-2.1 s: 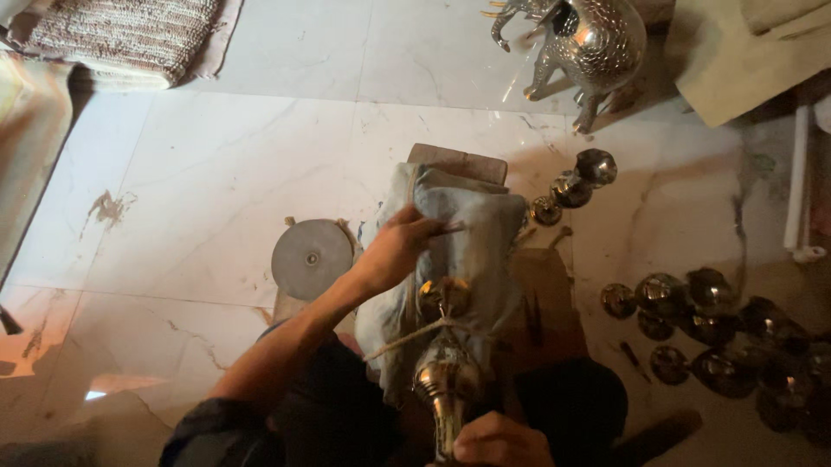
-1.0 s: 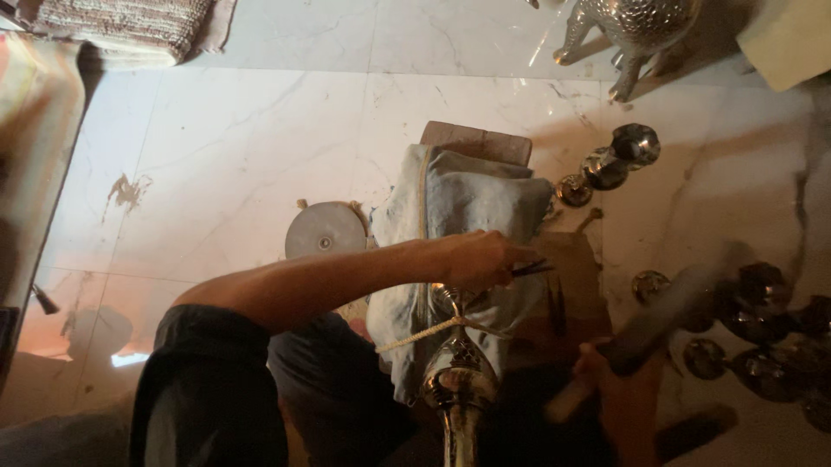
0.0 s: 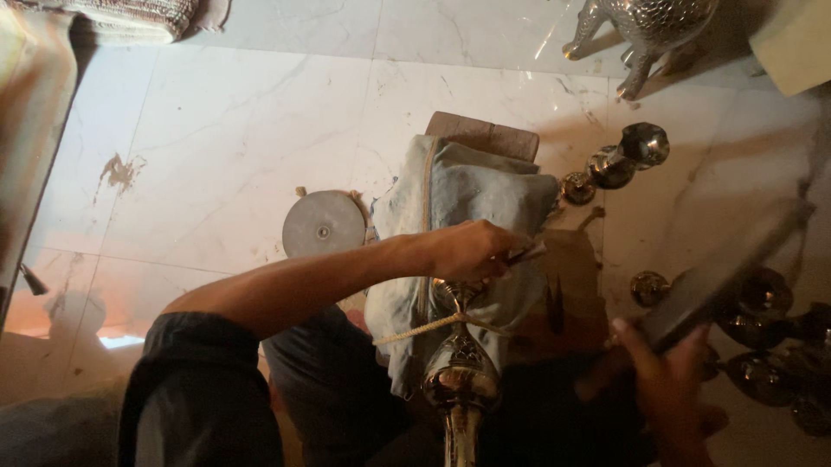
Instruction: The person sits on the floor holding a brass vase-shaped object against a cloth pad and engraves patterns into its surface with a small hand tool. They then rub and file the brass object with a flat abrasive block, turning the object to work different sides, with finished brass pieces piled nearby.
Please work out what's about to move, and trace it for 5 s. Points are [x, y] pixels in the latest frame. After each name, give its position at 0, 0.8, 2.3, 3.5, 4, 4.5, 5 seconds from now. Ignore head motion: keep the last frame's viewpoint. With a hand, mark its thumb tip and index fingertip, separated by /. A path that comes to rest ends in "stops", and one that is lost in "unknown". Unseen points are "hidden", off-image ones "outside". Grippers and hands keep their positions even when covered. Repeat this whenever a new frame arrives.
small metal engraving chisel: [518, 256] [506, 243] [476, 235] [447, 252] [447, 248] [430, 265] [386, 265]
long flat dark striking block: [701, 292] [653, 248] [577, 232] [531, 203] [529, 200] [466, 203] [516, 250]
left hand: [506, 274]/[525, 258] [497, 267]/[516, 233] [477, 263]/[484, 232] [461, 272]/[459, 244] [455, 267]/[452, 245] [447, 271]/[440, 256] [409, 276]/[397, 264]
right hand: [617, 325]/[651, 309] [619, 316]/[645, 298] [611, 269]/[631, 208] [592, 249]/[568, 176] [585, 252]/[577, 199] [555, 245]/[500, 181] [539, 308]/[542, 261]

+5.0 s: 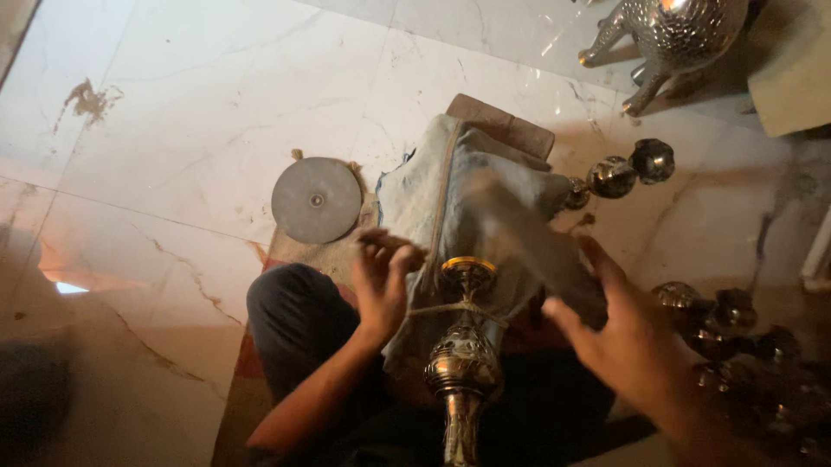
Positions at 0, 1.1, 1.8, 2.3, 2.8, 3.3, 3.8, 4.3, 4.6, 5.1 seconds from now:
small metal engraving chisel: [392, 244] [536, 272] [531, 268] [529, 260] [530, 259] [517, 250] [514, 250] [503, 240] [505, 247] [488, 246]
long flat dark striking block: [535, 246] [589, 343] [641, 317] [591, 307] [647, 311] [633, 298] [632, 282] [676, 264] [604, 263] [598, 271]
left hand: [414, 258]/[403, 245] [522, 279]/[559, 265] [514, 288]/[552, 262] [517, 280]/[547, 259] [515, 281]/[549, 256] [507, 272]/[530, 247] [506, 271]/[525, 244] [496, 266]/[516, 231] [497, 267]/[522, 235] [484, 269]/[496, 240]
right hand: [548, 307]/[561, 261] [545, 366]/[575, 361] [573, 338]/[590, 347] [578, 348]/[605, 346] [590, 327]/[604, 326] [606, 330]/[637, 323] [609, 307]/[627, 303] [635, 304]/[665, 296] [622, 307]/[638, 293] [635, 301]/[661, 275]

